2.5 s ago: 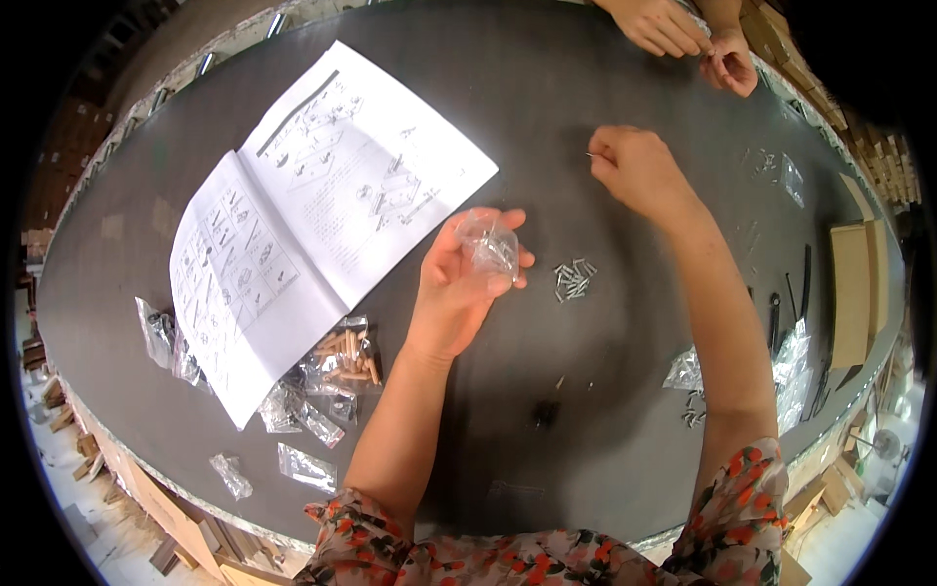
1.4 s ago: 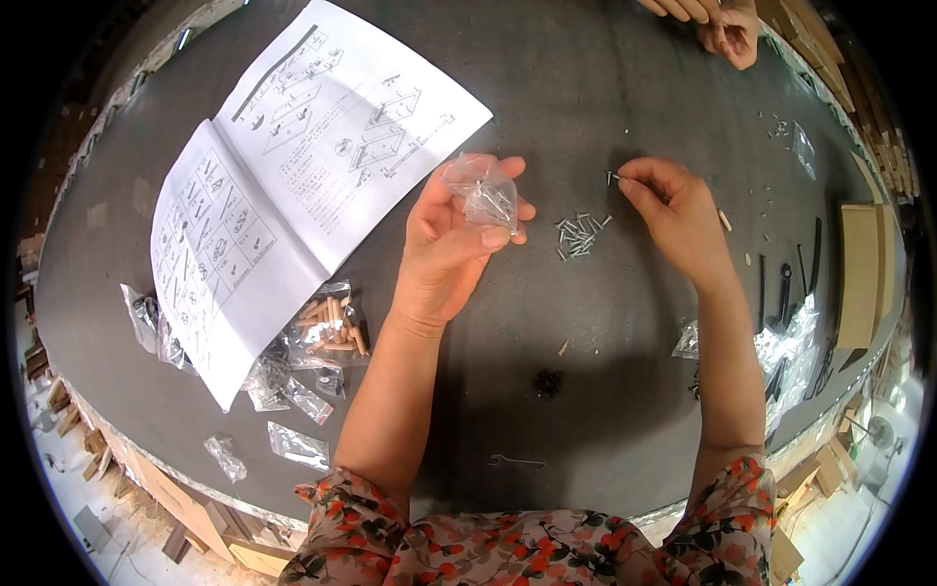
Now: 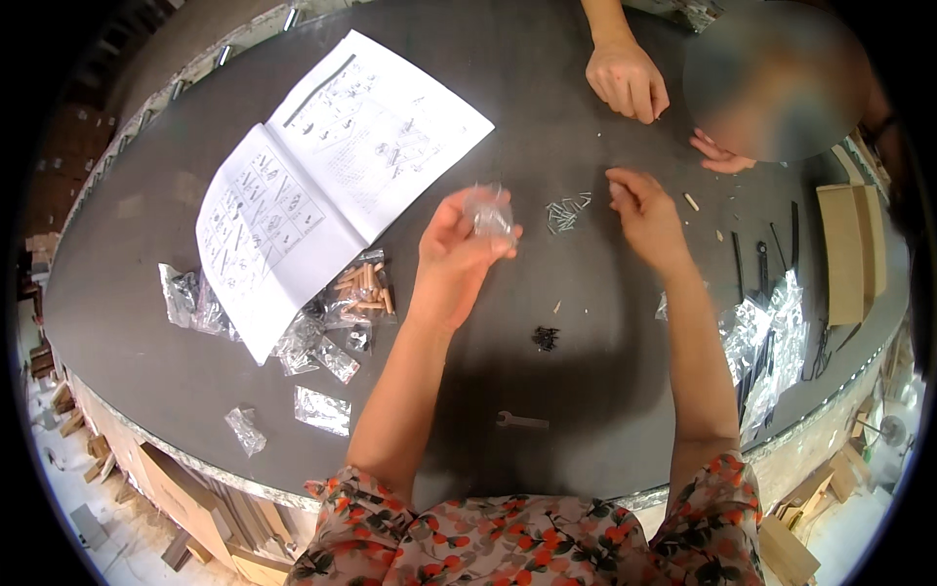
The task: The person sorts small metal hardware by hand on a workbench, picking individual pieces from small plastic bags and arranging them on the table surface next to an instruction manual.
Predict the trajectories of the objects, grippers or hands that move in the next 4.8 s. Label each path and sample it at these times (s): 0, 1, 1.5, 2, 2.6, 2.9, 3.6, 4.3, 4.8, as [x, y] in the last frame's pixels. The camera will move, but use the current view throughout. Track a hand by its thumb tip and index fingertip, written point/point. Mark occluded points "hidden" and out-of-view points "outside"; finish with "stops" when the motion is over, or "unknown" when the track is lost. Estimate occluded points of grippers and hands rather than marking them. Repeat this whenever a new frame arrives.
small clear plastic bag of screws: [490, 217] [421, 347] [425, 339] [419, 332] [422, 332] [422, 327] [464, 330] [468, 326] [481, 311]
left hand: [497, 243]/[485, 192] [432, 373]/[415, 317] [435, 364]/[421, 308] [432, 357]/[414, 304] [433, 358]/[416, 304] [434, 356]/[418, 300] [473, 352]/[462, 297] [474, 349]/[463, 302] [487, 336]/[478, 290]
right hand: [609, 192]/[609, 178] [538, 193]/[549, 193] [537, 193]/[552, 193] [614, 190]/[615, 188] [590, 197]/[590, 185] [548, 214]/[567, 180] [528, 205]/[547, 207] [529, 214]/[547, 213] [523, 222]/[543, 221]

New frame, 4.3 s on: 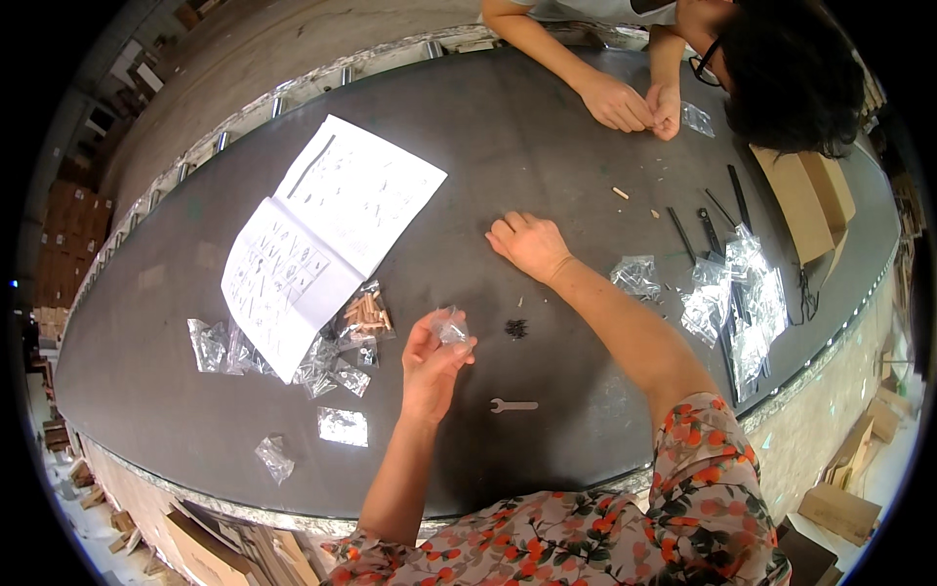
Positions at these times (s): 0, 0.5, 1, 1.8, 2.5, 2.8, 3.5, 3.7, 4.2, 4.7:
small clear plastic bag of screws: [451, 330] [459, 315] [460, 321] [461, 314] [469, 303] [483, 300] [479, 308] [480, 313] [494, 327] [506, 346]
large bunch of silver screws: hidden hidden hidden [529, 238] [545, 251] [541, 257] hidden hidden hidden hidden
left hand: [458, 346]/[445, 312] [466, 333]/[454, 300] [464, 336]/[455, 304] [469, 332]/[458, 300] [484, 322]/[464, 289] [498, 319]/[476, 283] [512, 335]/[468, 282] [522, 352]/[471, 284] [509, 346]/[484, 309] [527, 349]/[495, 322]
right hand: [491, 238]/[505, 235] [486, 245]/[503, 242] [482, 233]/[499, 232] [526, 208]/[520, 226] [554, 220]/[529, 229] [550, 222]/[518, 234] [498, 293]/[501, 295] [492, 302]/[499, 307] [502, 317]/[511, 326] [509, 349]/[514, 361]

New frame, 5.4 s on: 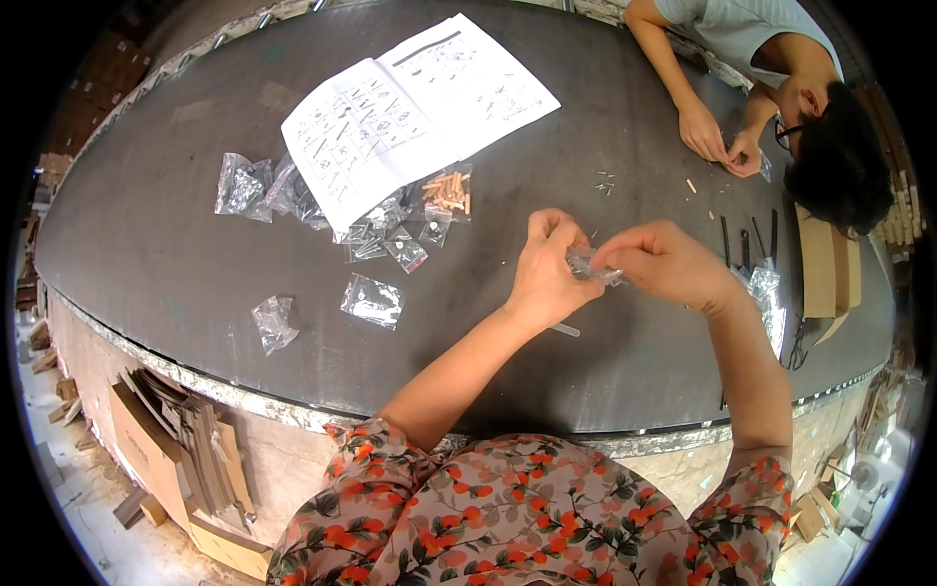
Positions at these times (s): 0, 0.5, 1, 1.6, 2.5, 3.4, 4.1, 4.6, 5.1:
small clear plastic bag of screws: [589, 264] [586, 267] [581, 268] [583, 269] [589, 268] [588, 266] [547, 265] [557, 286] [543, 287]
large bunch of silver screws: hidden [644, 276] hidden hidden [647, 238] hidden hidden hidden hidden
single silver screw: hidden hidden hidden hidden hidden hidden [605, 252] [582, 247] hidden
left hand: [596, 285]/[581, 250] [598, 286]/[580, 249] [590, 299]/[589, 260] [603, 307]/[594, 251] [612, 312]/[598, 246] [612, 306]/[596, 240] [572, 304]/[555, 247] [571, 327]/[560, 265] [555, 327]/[554, 263]
right hand: [613, 263]/[602, 272] [607, 296]/[600, 275] [609, 298]/[598, 281] [620, 293]/[606, 276] [661, 203]/[632, 231] [668, 206]/[620, 221] [620, 248]/[621, 239] [589, 245]/[589, 243] [553, 245]/[535, 244]

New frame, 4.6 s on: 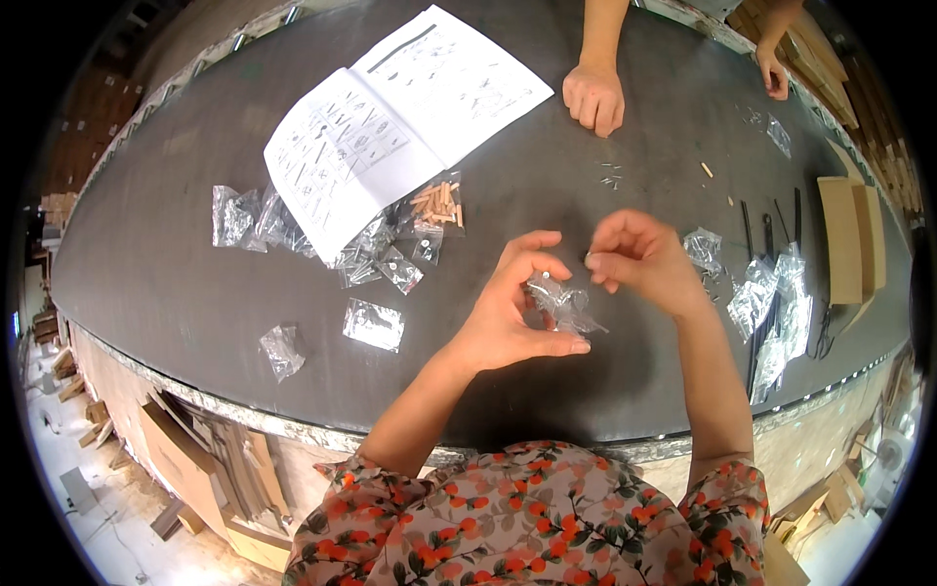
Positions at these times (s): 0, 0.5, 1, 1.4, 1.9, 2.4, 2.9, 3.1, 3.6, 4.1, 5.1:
small clear plastic bag of screws: [561, 303] [545, 305] [539, 293] [498, 294] [508, 297] [526, 302] [517, 301] [510, 293] [520, 254] [518, 241] [520, 243]
single silver screw: hidden hidden hidden [542, 275] [534, 308] [569, 289] hidden hidden hidden hidden hidden
left hand: [577, 347]/[563, 280] [560, 347]/[556, 277] [553, 333]/[548, 255] [517, 334]/[504, 264] [536, 340]/[518, 265] [551, 348]/[536, 269] [538, 343]/[526, 270] [531, 334]/[519, 264] [536, 290]/[525, 226] [537, 277]/[526, 215] [540, 278]/[529, 218]
right hand: [596, 253]/[596, 249] [556, 255]/[537, 254] [580, 251]/[566, 244] [546, 284]/[555, 277] [553, 309]/[557, 307] [580, 274]/[554, 260] [668, 216]/[657, 195] [672, 205]/[674, 195] [626, 203]/[634, 178] [612, 139]/[611, 129] [612, 138]/[611, 134]

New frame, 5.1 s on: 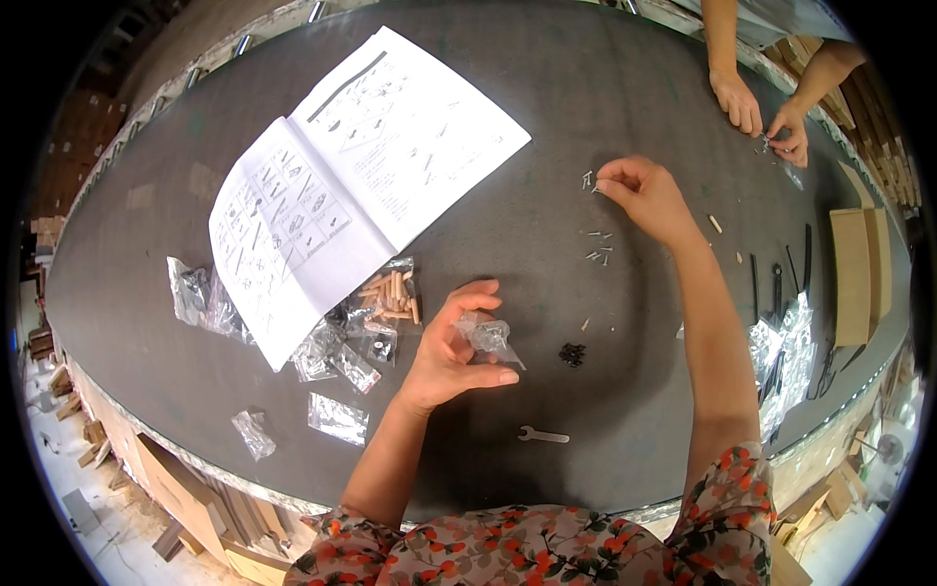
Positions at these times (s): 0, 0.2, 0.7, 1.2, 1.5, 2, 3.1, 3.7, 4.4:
small clear plastic bag of screws: [486, 337] [486, 336] [487, 335] [487, 335] [493, 333] [467, 382] [481, 387] [490, 386] [471, 392]
small bunch of silver screws: [589, 182] [589, 183] [591, 185] [591, 185] [588, 182] [592, 238] hidden [674, 268] hidden
left hand: [510, 378]/[498, 305] [509, 379]/[497, 306] [510, 378]/[495, 302] [510, 378]/[497, 306] [512, 375]/[497, 302] [489, 418]/[472, 349] [505, 421]/[494, 353] [512, 418]/[498, 352] [497, 422]/[483, 360]
right hand: [601, 186]/[600, 180] [601, 196]/[601, 189] [600, 186]/[597, 175] [599, 186]/[596, 168] [580, 195]/[582, 171] [608, 226]/[618, 212] [580, 239]/[597, 245] [676, 241]/[670, 257] [589, 255]/[601, 247]

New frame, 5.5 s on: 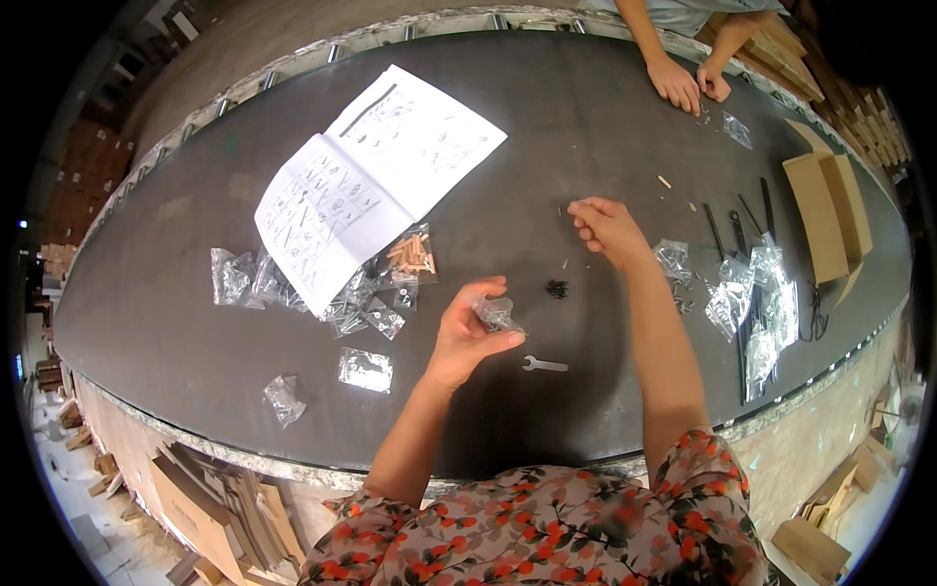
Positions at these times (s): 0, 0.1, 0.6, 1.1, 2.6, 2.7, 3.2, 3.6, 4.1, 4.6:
small clear plastic bag of screws: [495, 314] [497, 310] [502, 309] [500, 335] [525, 359] [524, 356] [520, 355] [514, 358] [431, 369] [449, 373]
small bunch of silver screws: hidden hidden [537, 269] hidden [537, 363] [536, 361] hidden hidden hidden hidden
left hand: [515, 338]/[501, 291] [517, 335]/[501, 287] [528, 344]/[498, 290] [496, 327]/[488, 307] [549, 372]/[519, 336] [549, 371]/[518, 336] [543, 365]/[519, 329] [540, 370]/[520, 335] [452, 378]/[432, 352] [470, 383]/[452, 358]
right hand: [574, 206]/[574, 214] [560, 205]/[567, 212] [533, 235]/[541, 253] [520, 312]/[526, 316] [533, 360]/[543, 359] [530, 358]/[537, 357] [514, 358]/[526, 360] [496, 355]/[512, 353] [572, 348]/[574, 337] [538, 341]/[540, 337]

